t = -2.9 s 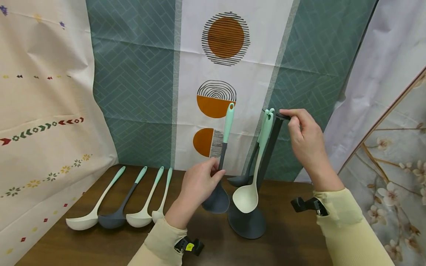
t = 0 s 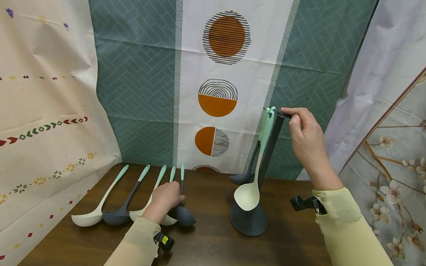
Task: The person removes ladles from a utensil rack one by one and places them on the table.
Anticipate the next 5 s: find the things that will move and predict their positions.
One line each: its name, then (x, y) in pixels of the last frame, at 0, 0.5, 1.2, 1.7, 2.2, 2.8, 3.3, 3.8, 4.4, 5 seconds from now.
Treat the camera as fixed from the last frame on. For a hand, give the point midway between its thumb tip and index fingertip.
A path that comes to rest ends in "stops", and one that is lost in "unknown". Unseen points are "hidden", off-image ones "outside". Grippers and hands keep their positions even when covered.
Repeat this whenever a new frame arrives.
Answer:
left hand: (178, 200) (179, 202) (180, 198) (189, 185) (213, 174) (235, 172) (248, 173) (255, 175) (258, 180) (257, 181)
right hand: (288, 110) (288, 110) (288, 110) (288, 110) (288, 110) (288, 111) (287, 111) (287, 111) (286, 110) (278, 113)

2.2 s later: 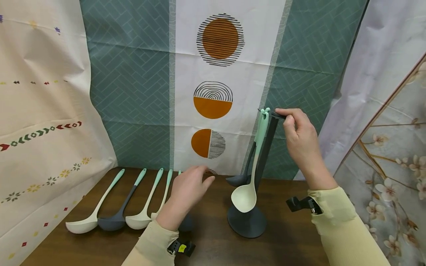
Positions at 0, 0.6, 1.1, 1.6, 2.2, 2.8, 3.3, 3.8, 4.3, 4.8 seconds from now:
white ladle with mint handle: (254, 164) (254, 164) (254, 164) (254, 164) (255, 165) (254, 166) (249, 164) (244, 160) (238, 159) (236, 158)
left hand: (209, 176) (231, 174) (244, 174) (251, 176) (254, 181) (253, 182) (250, 179) (247, 175) (242, 174) (239, 173)
right hand: (282, 111) (282, 111) (282, 111) (282, 111) (280, 111) (272, 114) (274, 112) (280, 111) (283, 111) (285, 111)

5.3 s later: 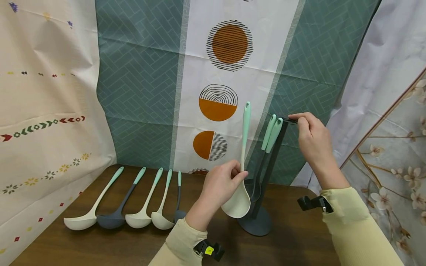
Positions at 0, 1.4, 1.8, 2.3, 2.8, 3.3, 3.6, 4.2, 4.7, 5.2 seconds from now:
white ladle with mint handle: (242, 161) (219, 174) (213, 178) (204, 181) (200, 185) (197, 191) (196, 193) (197, 197) stops
left hand: (243, 175) (218, 185) (210, 189) (201, 191) (197, 194) (194, 199) (193, 201) (192, 205) stops

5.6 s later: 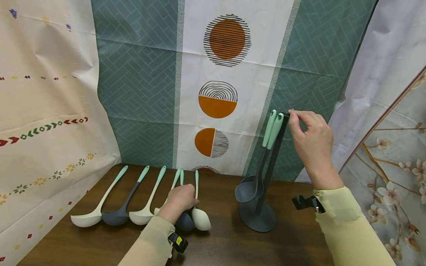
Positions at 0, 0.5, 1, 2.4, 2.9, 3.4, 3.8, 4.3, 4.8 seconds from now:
left hand: (193, 204) (198, 194) (229, 176) (257, 172) (257, 176) (257, 176) (256, 177) (255, 175) (254, 174)

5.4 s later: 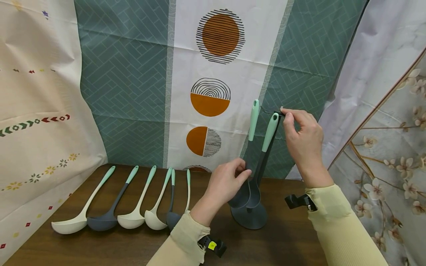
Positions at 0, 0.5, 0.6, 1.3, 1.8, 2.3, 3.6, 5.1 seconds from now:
dark gray ladle with mint handle: (248, 154) (245, 152) (244, 152) (240, 151) (240, 156) (236, 164) (219, 190) (212, 197)
left hand: (247, 172) (245, 170) (244, 170) (241, 168) (237, 171) (228, 177) (207, 198) (202, 205)

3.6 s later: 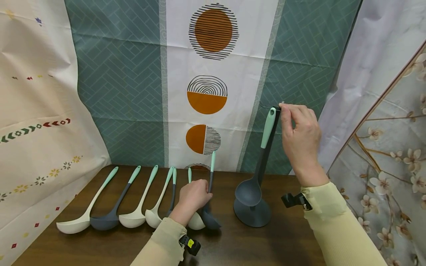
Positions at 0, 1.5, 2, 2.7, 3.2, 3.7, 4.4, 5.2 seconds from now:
dark gray ladle with mint handle: (210, 188) (198, 197) (198, 197) (205, 211) stops
left hand: (206, 196) (201, 203) (202, 204) (204, 192) (215, 180) (232, 170) (250, 164) (258, 168)

